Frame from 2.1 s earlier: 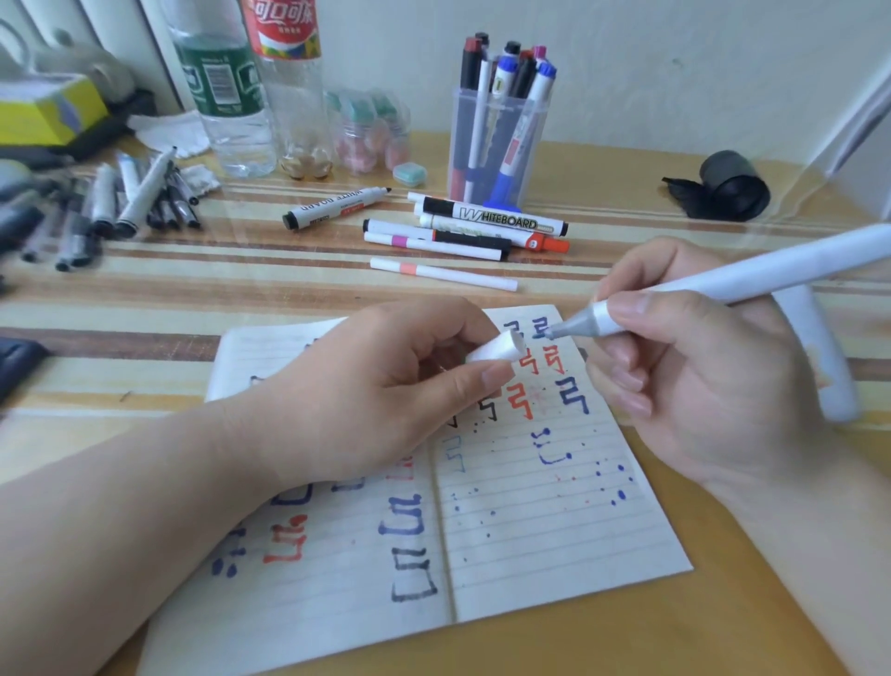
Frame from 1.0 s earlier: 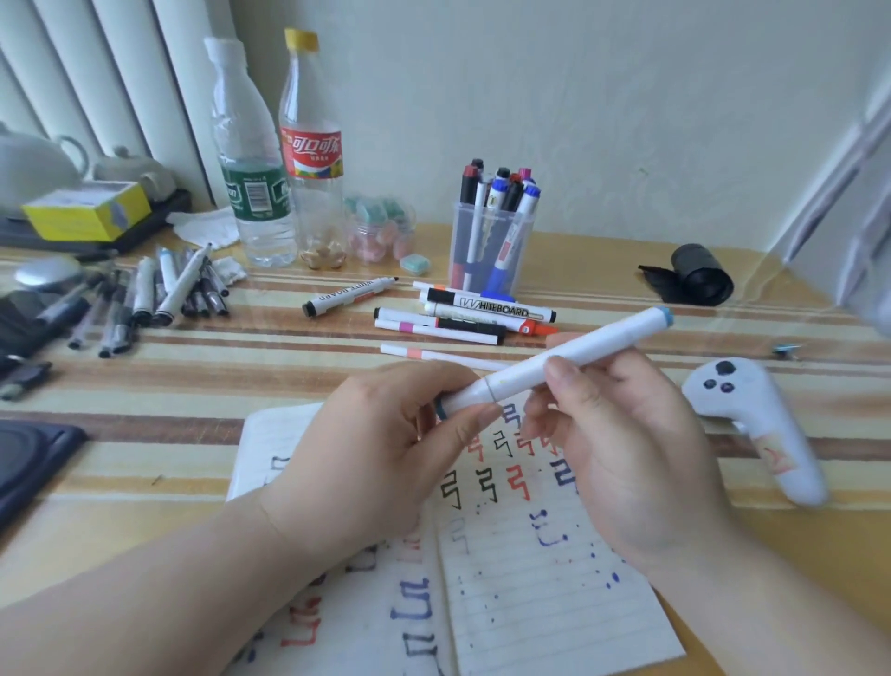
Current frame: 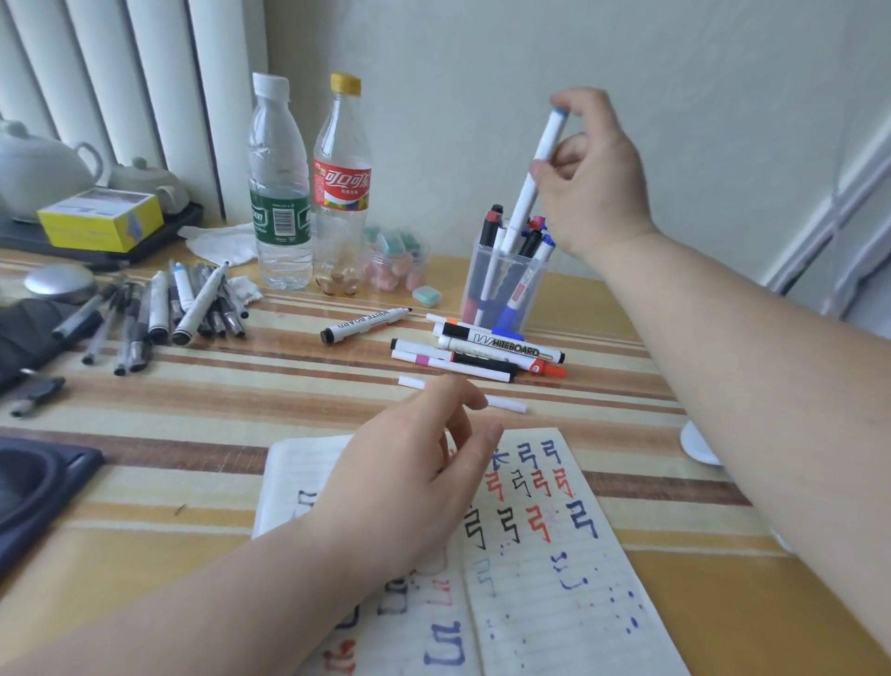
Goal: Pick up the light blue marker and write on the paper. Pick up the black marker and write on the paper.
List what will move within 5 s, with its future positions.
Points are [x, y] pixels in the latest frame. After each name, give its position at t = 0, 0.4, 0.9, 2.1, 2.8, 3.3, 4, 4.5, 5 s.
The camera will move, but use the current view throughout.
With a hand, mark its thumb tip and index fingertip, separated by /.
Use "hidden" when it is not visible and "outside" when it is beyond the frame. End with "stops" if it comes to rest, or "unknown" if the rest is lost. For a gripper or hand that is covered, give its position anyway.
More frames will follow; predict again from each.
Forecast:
white marker with light blue end: [530, 188] [509, 241] [506, 246] [502, 274] stops
black whiteboard marker: [503, 343] [503, 343] [503, 343] [506, 349] [615, 423] [587, 470] [714, 441] [637, 525] [619, 489]
black marker cap: [455, 332] [455, 332] [455, 332] [462, 333] [545, 453] [470, 482] hidden hidden [488, 436]
left hand: [500, 425]/[492, 413] [490, 435]/[491, 425] [491, 437]/[490, 442] [499, 477]/[540, 412] [526, 456]/[505, 394] [549, 477]/[547, 468] [526, 425]/[470, 501] [523, 453]/[554, 527] [488, 432]/[500, 476]
right hand: [543, 160]/[550, 101] [521, 185]/[521, 170] [509, 193]/[515, 182] [531, 373]/[525, 350] [667, 373]/[665, 384] [544, 472]/[551, 467] [667, 408]/[704, 448] [598, 555]/[557, 548] [550, 533]/[541, 527]

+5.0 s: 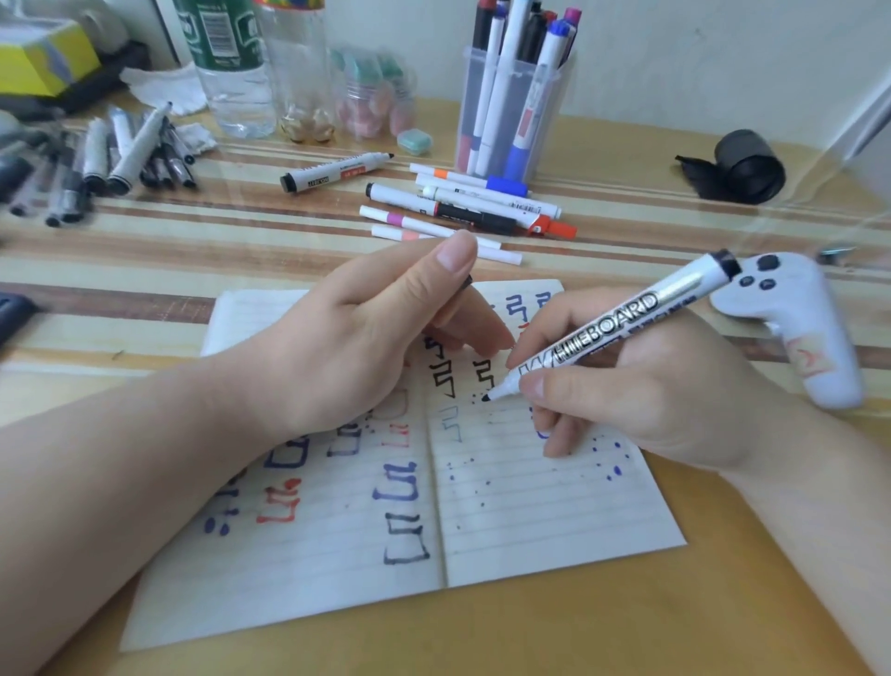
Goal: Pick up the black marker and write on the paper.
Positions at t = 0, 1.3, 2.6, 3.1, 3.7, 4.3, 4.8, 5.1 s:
black whiteboard marker: [615, 323] [614, 311] [614, 326] [614, 331] [620, 319] [616, 331] [713, 268] [691, 283]
black marker cap: [466, 282] hidden hidden hidden hidden hidden [486, 323] [491, 327]
left hand: [455, 264]/[474, 321] [466, 263]/[476, 316] [481, 265]/[496, 319] [487, 267]/[495, 316] [483, 269]/[504, 331] [492, 274]/[508, 334] [523, 349]/[519, 332] [523, 347]/[526, 330]
right hand: [526, 377]/[517, 372] [526, 368]/[542, 375] [521, 390]/[530, 391] [521, 393]/[525, 391] [518, 390]/[535, 392] [507, 397]/[521, 409] [599, 318]/[604, 320] [579, 317]/[574, 315]

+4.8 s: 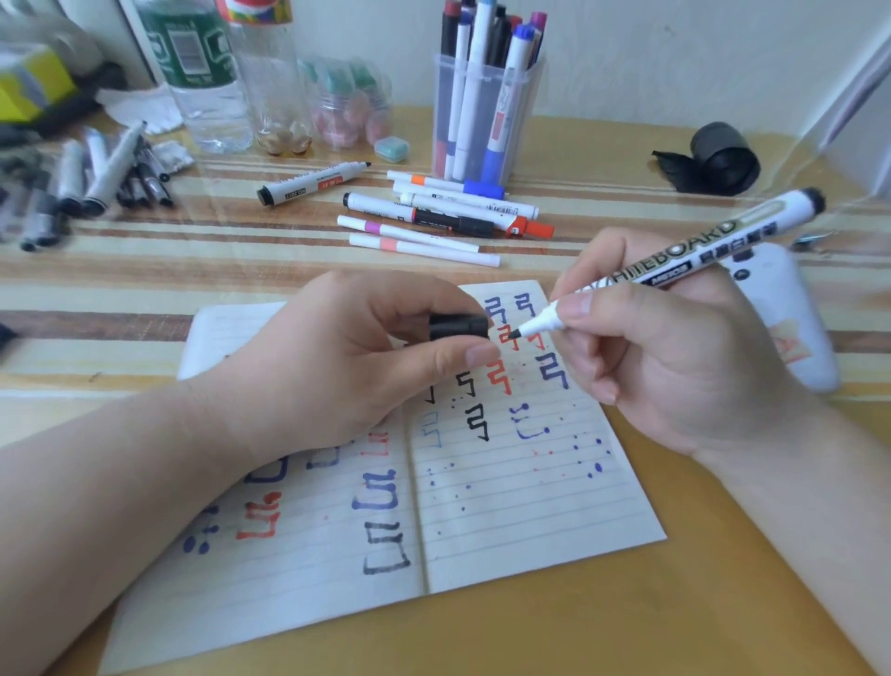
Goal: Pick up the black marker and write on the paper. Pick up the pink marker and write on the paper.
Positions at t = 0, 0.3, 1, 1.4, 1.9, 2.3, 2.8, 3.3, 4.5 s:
black whiteboard marker: [671, 262] [651, 277] [550, 304] [517, 308] [545, 261] [481, 221] [545, 247] outside [457, 35]
black marker cap: [458, 326] [462, 330] [427, 316] [389, 304] [479, 264] [547, 234] [629, 197] outside outside
left hand: [494, 350]/[492, 334] [494, 348]/[498, 331] [455, 270]/[449, 325] [401, 191]/[405, 302] [446, 258]/[444, 266] [402, 216]/[428, 211] [465, 307]/[459, 307] [405, 337]/[509, 218] [406, 329]/[491, 208]
right hand: [566, 316]/[572, 318] [545, 316]/[542, 314] [580, 272]/[565, 300] [531, 313]/[524, 322] [486, 287]/[463, 289] [512, 265]/[494, 235] [583, 226]/[554, 244] outside outside

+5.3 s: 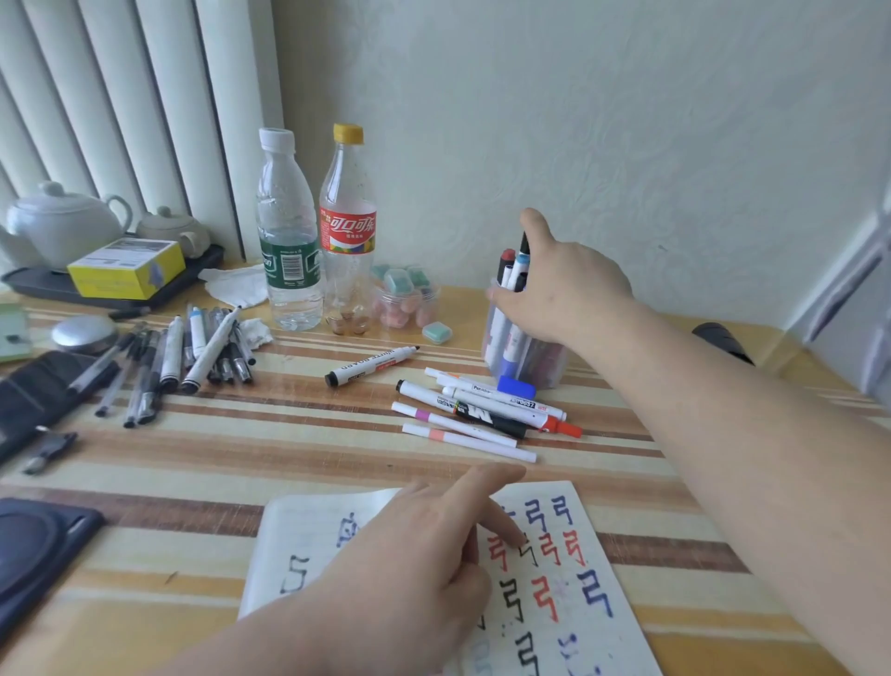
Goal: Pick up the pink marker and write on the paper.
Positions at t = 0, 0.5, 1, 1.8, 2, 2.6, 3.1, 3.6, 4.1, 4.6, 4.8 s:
white marker with light blue end: [515, 279] [533, 270] [555, 266] [568, 270] stops
black whiteboard marker: [523, 258] [550, 266] [568, 269] [596, 274] [596, 274] [597, 269] [596, 271] [597, 269] [592, 282] stops
black marker cap: [525, 243] [555, 241] [573, 244] [601, 251] [601, 251] [604, 246] [605, 249] [601, 254] [593, 271] stops
clear plastic pen holder box: [526, 348] [548, 352] [546, 349] [561, 349] [561, 349] [560, 350] [560, 350] [566, 344] stops
left hand: [462, 563]/[541, 473] [466, 565]/[544, 485] [463, 558]/[538, 495] [469, 568]/[539, 499] [466, 565]/[541, 509] [469, 567]/[545, 526] [470, 566]/[535, 539] [474, 565]/[534, 539] [472, 563]/[532, 548] [455, 526]/[495, 529] [449, 518]/[485, 523]
right hand: [494, 281]/[530, 213] [512, 287]/[532, 206] [522, 287]/[542, 220] [546, 285]/[630, 211] [578, 288]/[654, 327] [563, 296]/[589, 325] [535, 341]/[570, 325] [604, 241]/[593, 233] [614, 254]/[620, 242] [510, 474]/[496, 463] [502, 453]/[502, 430]

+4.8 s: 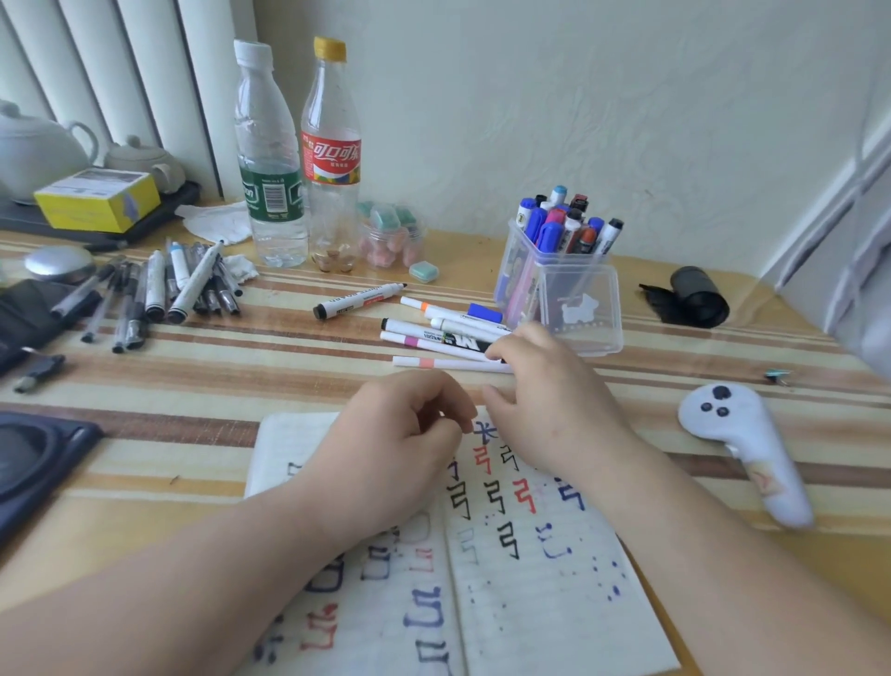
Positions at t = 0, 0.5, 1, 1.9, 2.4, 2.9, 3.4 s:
thin white marker with pink band: [457, 365] [472, 375] [547, 402] [772, 356] [681, 428] [666, 470] [658, 472]
left hand: [437, 427]/[470, 428] [431, 416]/[467, 405] [503, 430]/[501, 436] [494, 419]/[466, 465] [529, 467]/[511, 489] [504, 457]/[497, 472] [485, 468]/[489, 470]
right hand: [487, 376]/[487, 356] [507, 378]/[489, 368] [575, 340]/[573, 364] [751, 305]/[746, 345] [622, 490]/[632, 494] [586, 513]/[597, 511] [586, 504]/[595, 515]

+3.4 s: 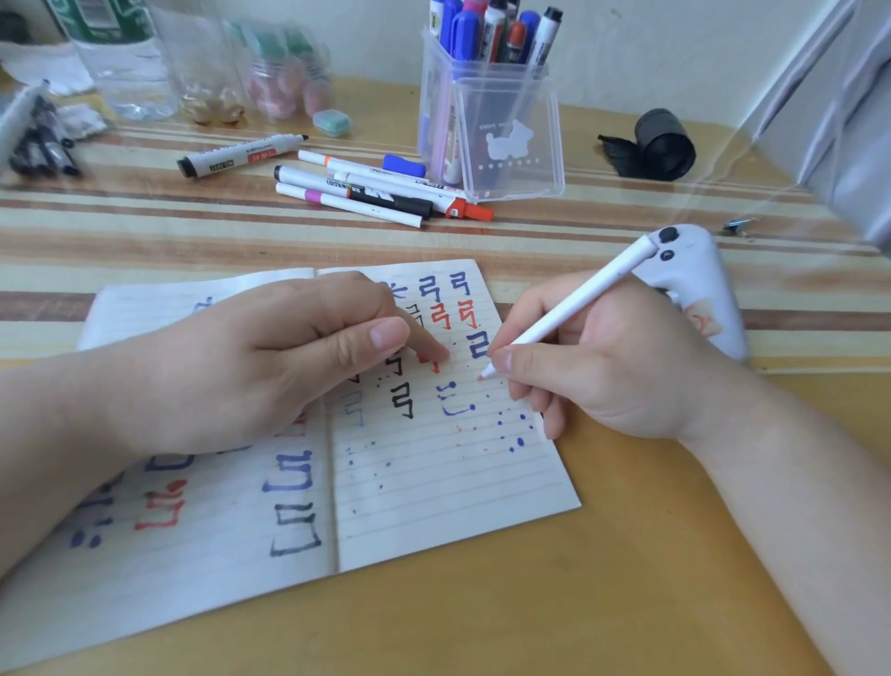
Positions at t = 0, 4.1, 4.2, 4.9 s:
thin white marker with pink band: [571, 305] [591, 296] [593, 293] [533, 304]
thin white marker cap: hidden [399, 349] [394, 345] [382, 323]
left hand: [385, 329]/[396, 335] [420, 356]/[430, 341] [422, 352]/[424, 342] [416, 325]/[415, 332]
right hand: [495, 356]/[502, 366] [546, 315]/[519, 314] [548, 311]/[528, 311] [472, 316]/[463, 321]

